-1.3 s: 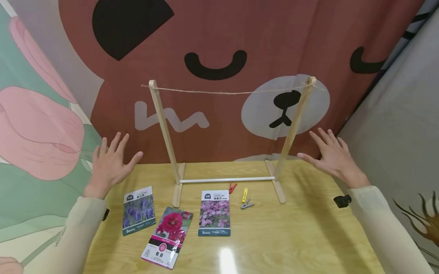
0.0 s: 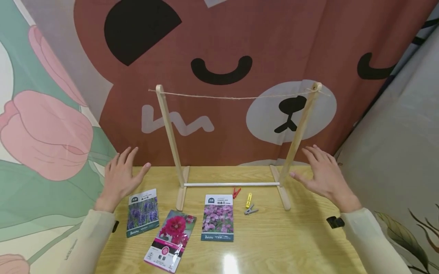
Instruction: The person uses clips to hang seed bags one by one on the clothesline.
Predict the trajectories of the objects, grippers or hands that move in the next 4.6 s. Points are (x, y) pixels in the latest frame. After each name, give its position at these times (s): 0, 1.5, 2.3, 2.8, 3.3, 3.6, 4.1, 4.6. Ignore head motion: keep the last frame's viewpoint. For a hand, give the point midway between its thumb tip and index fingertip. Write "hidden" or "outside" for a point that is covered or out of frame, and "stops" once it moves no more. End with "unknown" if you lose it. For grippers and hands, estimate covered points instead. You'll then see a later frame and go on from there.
left hand: (144, 156) (136, 162) (134, 168) (134, 171) (135, 175) (136, 178) (135, 186) (136, 189)
right hand: (300, 162) (284, 175) (274, 183) (270, 189) (267, 192) (263, 196) (261, 200) (257, 203)

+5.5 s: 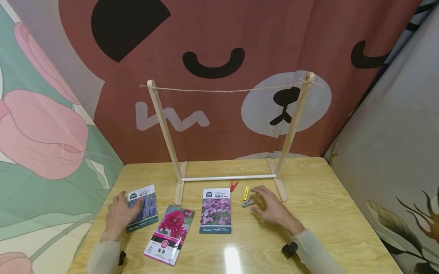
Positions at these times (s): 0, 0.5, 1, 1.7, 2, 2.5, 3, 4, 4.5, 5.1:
lavender seed packet: (142, 209) (142, 208) (142, 208) (142, 208) (141, 209) (141, 209) (142, 209) (142, 206) (145, 204) (148, 201)
gray-blue clothespin: (248, 203) (248, 203) (249, 203) (248, 204) (248, 203) (247, 203) (249, 200) (246, 196) (245, 193) (243, 190)
left hand: (133, 196) (133, 200) (133, 204) (132, 207) (132, 207) (131, 206) (127, 204) (126, 201) (130, 199) (134, 198)
right hand: (253, 200) (252, 201) (252, 202) (252, 202) (252, 202) (252, 202) (251, 199) (248, 194) (247, 191) (246, 188)

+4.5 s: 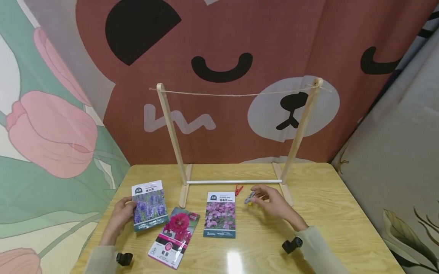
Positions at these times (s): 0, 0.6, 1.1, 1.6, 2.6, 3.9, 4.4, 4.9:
lavender seed packet: (150, 205) (153, 202) (156, 199) (158, 198) (163, 193) (169, 181) (174, 177) (178, 173)
gray-blue clothespin: (250, 197) (248, 194) (247, 192) (246, 190) (240, 183) (236, 171) (235, 168) (234, 164)
left hand: (135, 200) (139, 199) (143, 196) (144, 196) (148, 190) (154, 180) (159, 174) (164, 169)
right hand: (252, 196) (250, 192) (249, 190) (248, 188) (242, 182) (239, 170) (237, 168) (237, 163)

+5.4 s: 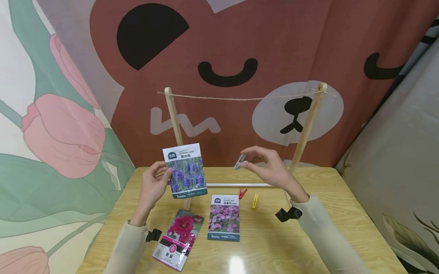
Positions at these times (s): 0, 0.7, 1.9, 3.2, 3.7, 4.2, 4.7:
lavender seed packet: (185, 171) (187, 166) (191, 160) (196, 155) (198, 152) (198, 149) (197, 146)
gray-blue clothespin: (239, 161) (237, 156) (233, 147) (226, 134) (220, 127) (218, 121) (214, 116)
left hand: (172, 167) (175, 162) (178, 155) (182, 150) (185, 147) (186, 144) (184, 141)
right hand: (243, 161) (241, 155) (236, 146) (227, 132) (221, 125) (218, 118) (215, 112)

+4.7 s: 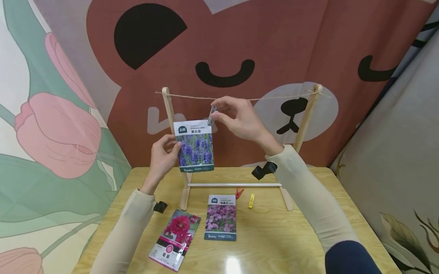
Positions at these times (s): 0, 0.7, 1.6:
lavender seed packet: (194, 146) (195, 141) (195, 135)
gray-blue clothespin: (212, 116) (208, 110) (207, 104)
left hand: (182, 141) (182, 136) (182, 130)
right hand: (212, 112) (208, 107) (205, 100)

